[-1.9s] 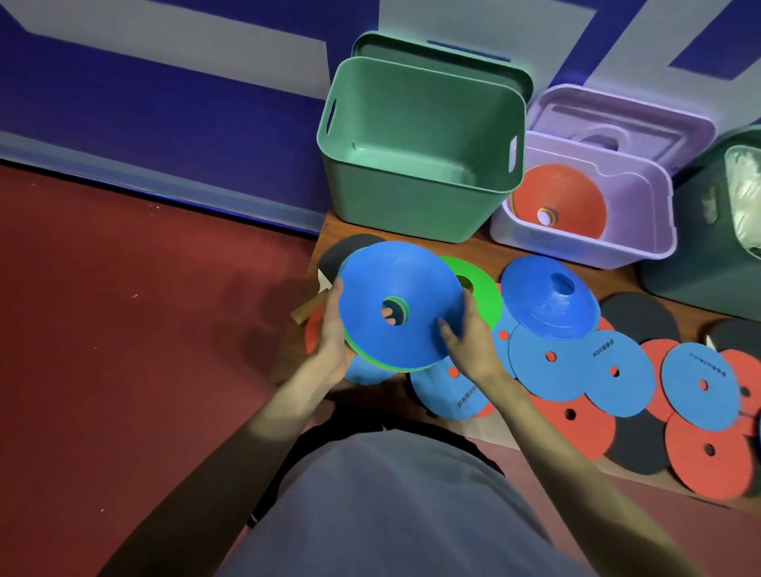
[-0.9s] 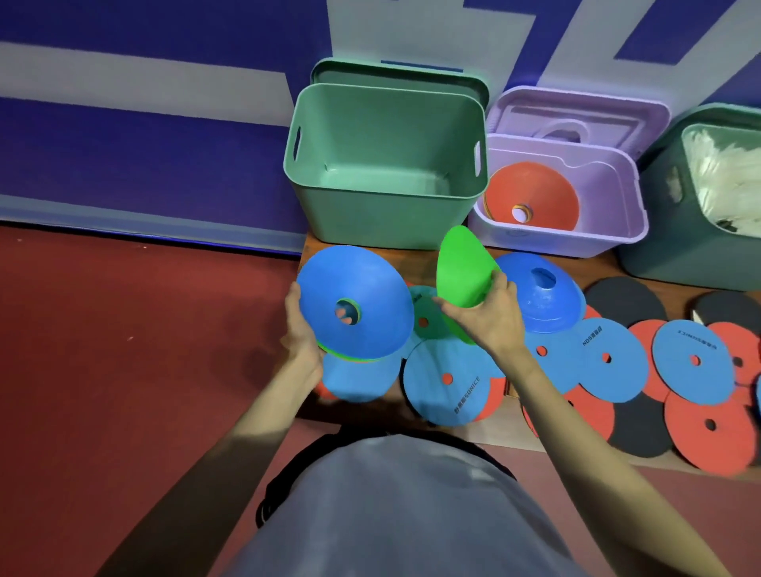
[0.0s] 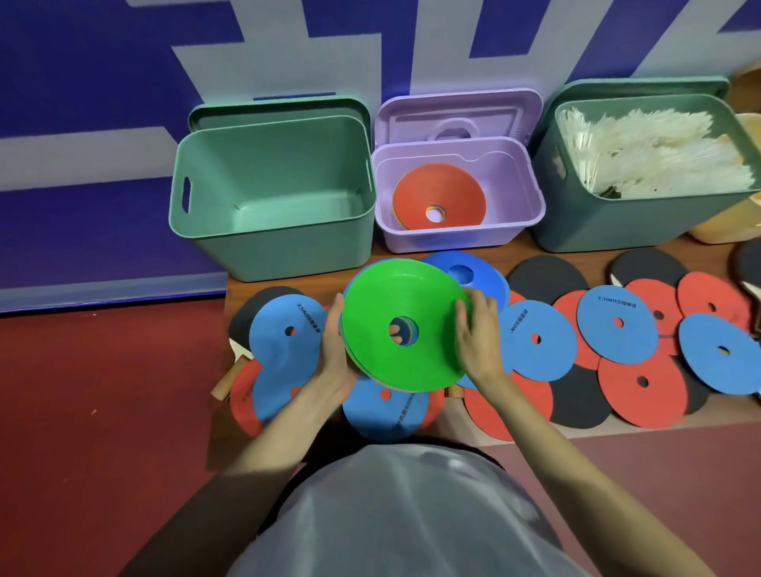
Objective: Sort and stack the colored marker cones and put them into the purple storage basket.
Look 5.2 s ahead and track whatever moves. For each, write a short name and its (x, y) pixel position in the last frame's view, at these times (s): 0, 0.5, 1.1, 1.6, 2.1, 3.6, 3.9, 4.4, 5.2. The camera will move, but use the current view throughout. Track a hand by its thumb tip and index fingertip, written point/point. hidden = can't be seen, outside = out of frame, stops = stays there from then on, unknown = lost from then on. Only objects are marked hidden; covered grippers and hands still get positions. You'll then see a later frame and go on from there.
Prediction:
green marker cone: (404, 326) (403, 306) (385, 291) (395, 328) (417, 289) hidden hidden hidden hidden
blue marker cone: (472, 278) (466, 282) (474, 293) (431, 278) (441, 243) (440, 196) stops
flat blue marker disc: (385, 404) (385, 404) (385, 404) (385, 404) (385, 404) (385, 404) (385, 404) (385, 404) (377, 358)
left hand: (343, 296)/(378, 300) (361, 283)/(380, 281) (346, 274)/(362, 271) (374, 261)/(393, 258) (396, 208)/(420, 209) (408, 212)/(417, 205) (338, 300)/(347, 292) (300, 379)/(296, 340) (290, 368)/(285, 358)
right hand: (459, 303)/(454, 299) (462, 279)/(459, 267) (454, 311)/(483, 265) (496, 261)/(506, 281) (492, 231)/(494, 205) (460, 231)/(455, 207) (423, 327)/(416, 304) (393, 373)/(393, 347) (403, 330)/(393, 327)

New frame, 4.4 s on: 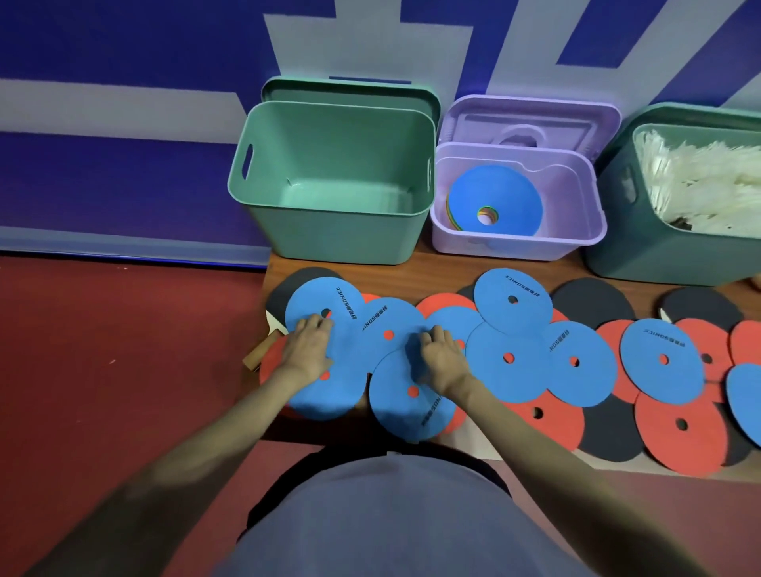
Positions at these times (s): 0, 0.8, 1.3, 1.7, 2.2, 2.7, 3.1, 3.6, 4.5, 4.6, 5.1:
flat blue marker disc: (325, 378) (322, 360) hidden hidden hidden hidden hidden hidden hidden hidden hidden
flat blue marker disc: (413, 394) (415, 354) (335, 336) (292, 353) (268, 345) (261, 350) (256, 350) hidden hidden hidden hidden
flat blue marker disc: (326, 309) (326, 309) (326, 309) (326, 309) (325, 312) (338, 288) (308, 332) (311, 343) (328, 332) (330, 334) hidden
flat blue marker disc: (389, 333) (389, 333) (389, 333) (389, 333) (389, 333) (389, 333) (389, 333) (391, 335) (408, 304) (397, 311) (421, 325)
left hand: (329, 363)/(330, 324) (326, 350)/(322, 339) (279, 299)/(319, 307) (275, 338)/(275, 328) (253, 332)/(253, 327) (236, 331)/(245, 335) (236, 320)/(276, 321) (285, 321)/(292, 322) (298, 294)/(318, 307) (313, 290)/(333, 304) (398, 284)/(422, 294)
right hand: (424, 372)/(427, 346) (447, 330)/(437, 325) (373, 313)/(367, 307) (353, 327)/(359, 307) (332, 328)/(360, 302) (376, 290)/(371, 271) (348, 320)/(348, 310) (390, 334)/(420, 317) (438, 313)/(434, 299) (432, 314)/(427, 302) (456, 319)/(455, 301)

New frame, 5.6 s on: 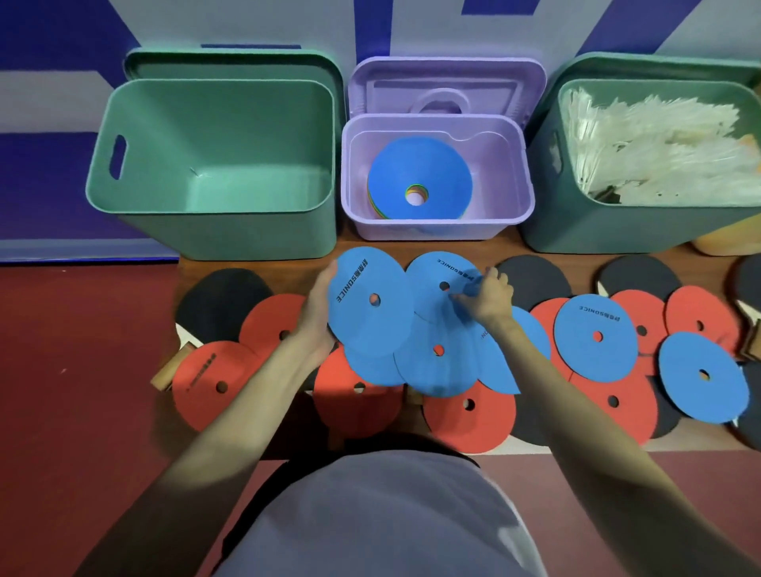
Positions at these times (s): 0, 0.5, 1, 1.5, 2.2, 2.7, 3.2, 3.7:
flat blue marker disc: (372, 301) (378, 298) (380, 283) hidden hidden hidden hidden hidden
flat blue marker disc: (444, 285) (447, 289) (452, 268) (436, 228) (420, 174) (419, 184) stops
left hand: (345, 262)/(371, 272) (352, 262)/(374, 268) (374, 243)/(394, 249) (397, 187)/(429, 195) (380, 172)/(377, 168) (393, 179)/(395, 163) (367, 302)/(370, 283) (382, 341)/(349, 310)
right hand: (450, 293)/(484, 276) (480, 269)/(487, 269) (498, 258)/(497, 268) (476, 219)/(481, 206) (455, 163)/(461, 171) (460, 177)/(463, 169) (455, 308)/(458, 282) (439, 350)/(464, 318)

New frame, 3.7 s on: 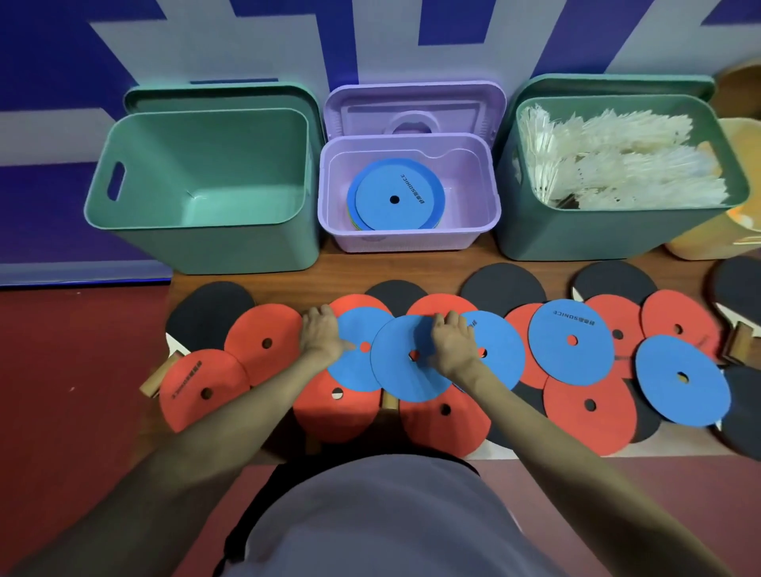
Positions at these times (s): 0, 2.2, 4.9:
flat blue marker disc: (413, 357) (399, 338) hidden
flat blue marker disc: (487, 352) (478, 353) (517, 331)
left hand: (360, 348)/(329, 318) (370, 313)/(387, 320) (484, 299)/(510, 315)
right hand: (414, 355)/(439, 324) (480, 350)/(500, 321) (611, 338)/(625, 333)

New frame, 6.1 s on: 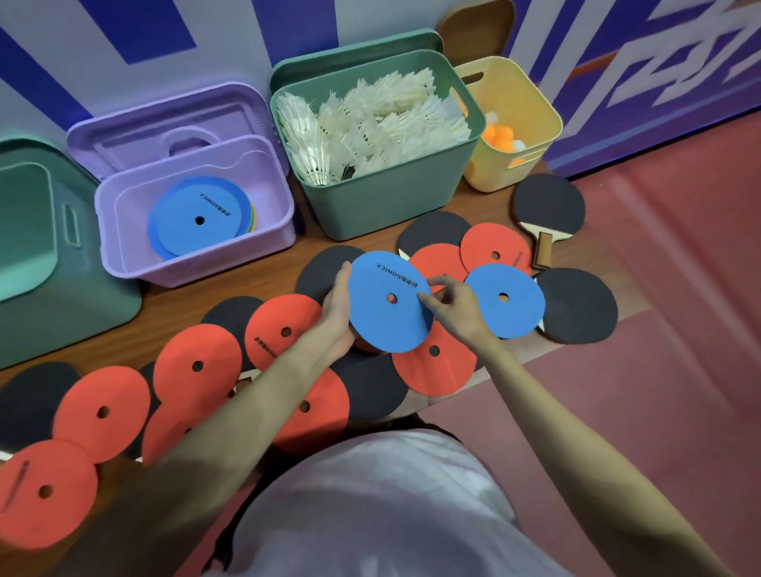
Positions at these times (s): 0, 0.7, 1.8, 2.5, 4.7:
flat blue marker disc: (390, 300) (404, 306) hidden hidden hidden
flat blue marker disc: (504, 299) (504, 300) (281, 281) (178, 205) (181, 217)
left hand: (349, 264)/(379, 277) (366, 271)/(402, 283) (228, 274)/(261, 258) (129, 204)/(140, 210) (181, 353)/(164, 344)
right hand: (423, 295)/(424, 287) (499, 325)/(510, 323) (318, 277)/(321, 268) (210, 189)/(229, 194) (301, 304)/(301, 305)

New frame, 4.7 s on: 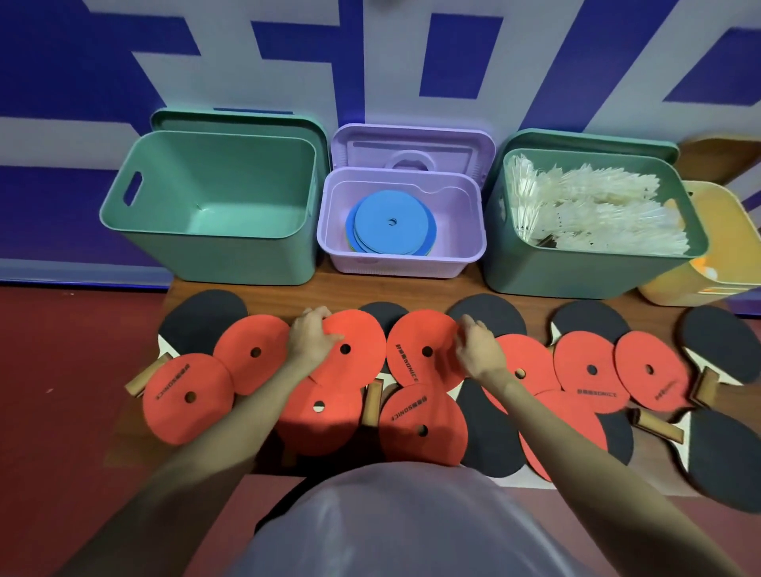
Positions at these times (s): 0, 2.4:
flat red marker disc: (423, 429) (343, 360)
left hand: (341, 334)/(330, 319) (297, 336)/(323, 340)
right hand: (462, 337)/(460, 338) (378, 343)/(377, 337)

